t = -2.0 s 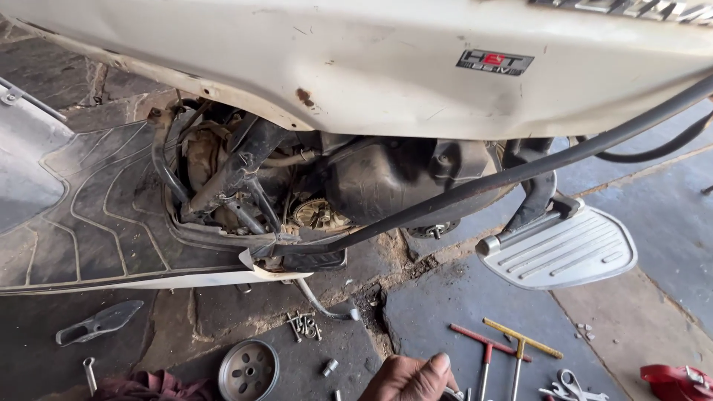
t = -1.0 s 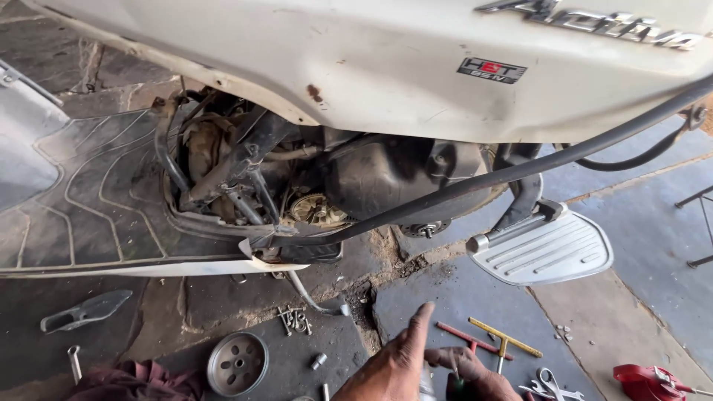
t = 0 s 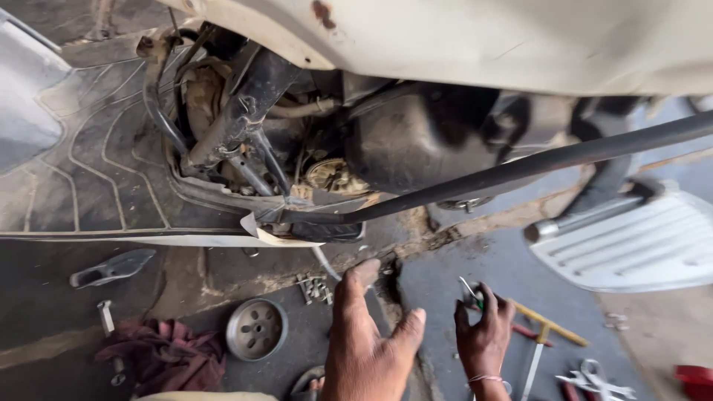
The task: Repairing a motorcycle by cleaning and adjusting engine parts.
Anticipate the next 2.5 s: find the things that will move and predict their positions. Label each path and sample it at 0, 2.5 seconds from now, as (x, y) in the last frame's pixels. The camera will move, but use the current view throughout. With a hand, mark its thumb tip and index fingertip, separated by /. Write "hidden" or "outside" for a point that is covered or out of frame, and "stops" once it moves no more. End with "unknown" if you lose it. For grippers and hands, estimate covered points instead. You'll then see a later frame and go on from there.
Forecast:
left hand: (417, 312)/(374, 257) (398, 320)/(442, 358)

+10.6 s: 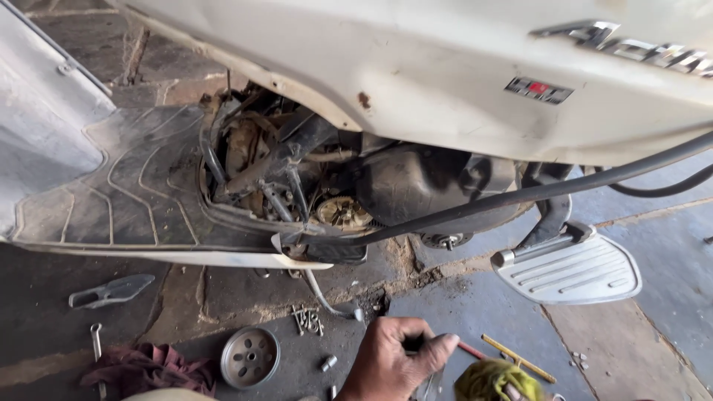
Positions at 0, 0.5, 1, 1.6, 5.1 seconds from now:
gray metal cup-shaped housing: (428, 388) hidden hidden outside outside
yellow-green rag: hidden hidden outside (505, 360) hidden
left hand: (451, 344)/(432, 368) (474, 378)/(449, 386) (456, 373)/(413, 385) (431, 362)/(400, 396) outside/(494, 391)

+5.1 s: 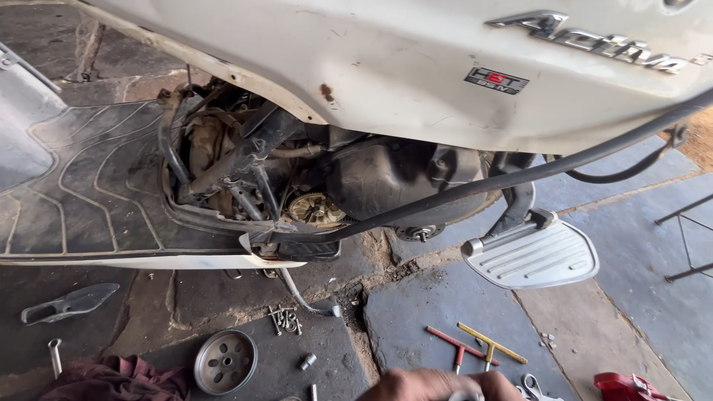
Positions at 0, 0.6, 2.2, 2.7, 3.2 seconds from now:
gray metal cup-shaped housing: (462, 397) (452, 372) (434, 362) (454, 380) (452, 391)
yellow-green rag: hidden (464, 369) (495, 345) (448, 382) (450, 392)
left hand: outside/(472, 373) (443, 386)/(460, 348) (423, 368)/(430, 335) (442, 385)/(449, 363) (458, 391)/(451, 368)

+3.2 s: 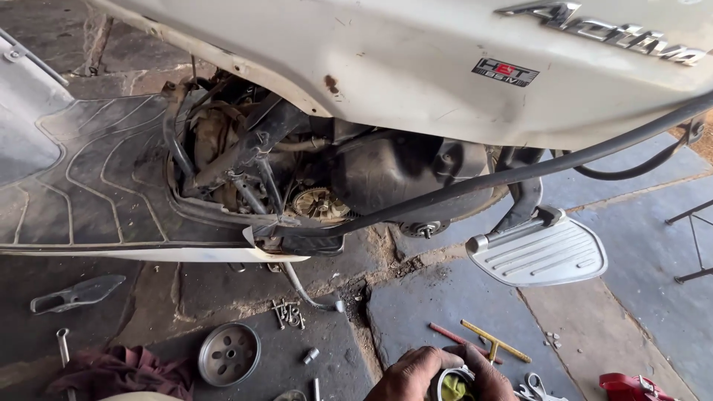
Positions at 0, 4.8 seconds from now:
right hand: (469, 349)/(451, 347) (467, 379)/(471, 354)

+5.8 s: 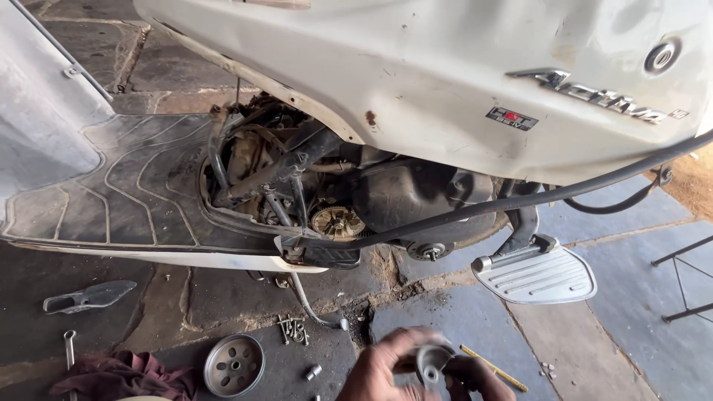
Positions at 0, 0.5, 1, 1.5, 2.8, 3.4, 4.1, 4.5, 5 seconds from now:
gray metal cup-shaped housing: (426, 365) (407, 384) (433, 340) (388, 251) hidden hidden hidden hidden hidden
left hand: (440, 392)/(441, 344) (409, 356)/(390, 343) (396, 320)/(370, 301) (330, 218)/(326, 203) (349, 225)/(348, 204) (348, 227)/(343, 193) (352, 227)/(348, 200) (356, 229)/(344, 202) (357, 227)/(350, 198)

